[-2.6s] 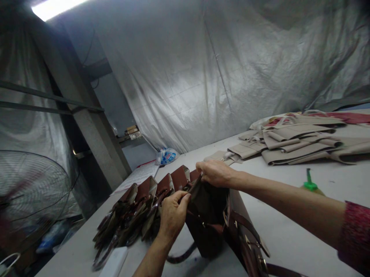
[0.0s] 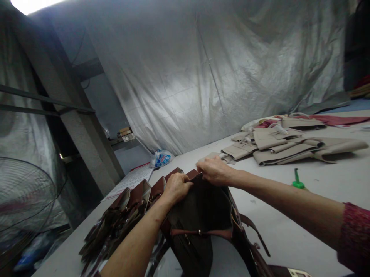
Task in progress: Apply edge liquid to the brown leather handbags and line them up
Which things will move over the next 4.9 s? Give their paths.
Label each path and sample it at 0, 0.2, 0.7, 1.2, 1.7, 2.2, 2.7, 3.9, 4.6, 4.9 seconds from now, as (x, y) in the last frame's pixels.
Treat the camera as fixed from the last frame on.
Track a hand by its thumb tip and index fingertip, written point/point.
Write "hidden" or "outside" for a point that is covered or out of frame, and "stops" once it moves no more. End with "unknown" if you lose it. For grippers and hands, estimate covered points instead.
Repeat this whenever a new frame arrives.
brown leather handbag: (207, 223) (205, 225) (203, 226) (213, 223) (217, 226) (214, 228) (214, 226) (214, 232) (215, 233) (217, 236)
left hand: (191, 185)/(192, 188) (191, 185)/(192, 189) (193, 187)/(191, 190) (181, 184)/(180, 189) (181, 193)/(184, 181) (189, 185)/(187, 185) (186, 184)/(183, 187) (185, 186)/(183, 189) (181, 203)/(180, 195) (180, 200)/(180, 200)
right hand: (205, 174)/(200, 173) (205, 174)/(201, 176) (206, 176)/(203, 178) (208, 167)/(206, 169) (229, 186)/(221, 179) (230, 188)/(223, 180) (228, 182)/(223, 177) (197, 185)/(196, 185) (194, 187)/(187, 187) (195, 186)/(188, 188)

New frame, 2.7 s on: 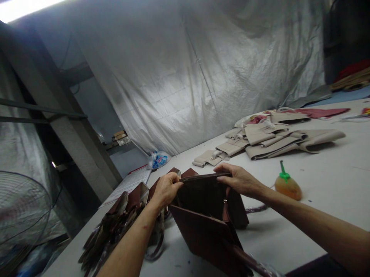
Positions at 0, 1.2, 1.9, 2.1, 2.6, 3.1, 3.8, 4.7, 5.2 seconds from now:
brown leather handbag: (208, 222) (208, 227) (209, 228) (211, 230) (212, 229) (213, 232) (213, 223) (204, 213) (199, 235)
left hand: (180, 184)/(177, 187) (180, 186)/(178, 188) (176, 203)/(175, 195) (175, 200)/(176, 199) (176, 199)/(176, 196) (175, 196)/(175, 197) (159, 176)/(162, 178) (159, 223)/(158, 216) (164, 222)/(164, 219)
right hand: (219, 179)/(214, 174) (191, 184)/(191, 184) (188, 186)/(182, 187) (189, 185)/(183, 187) (181, 190)/(179, 192) (180, 189)/(182, 192) (190, 167)/(189, 172) (224, 192)/(225, 196) (194, 178)/(194, 181)

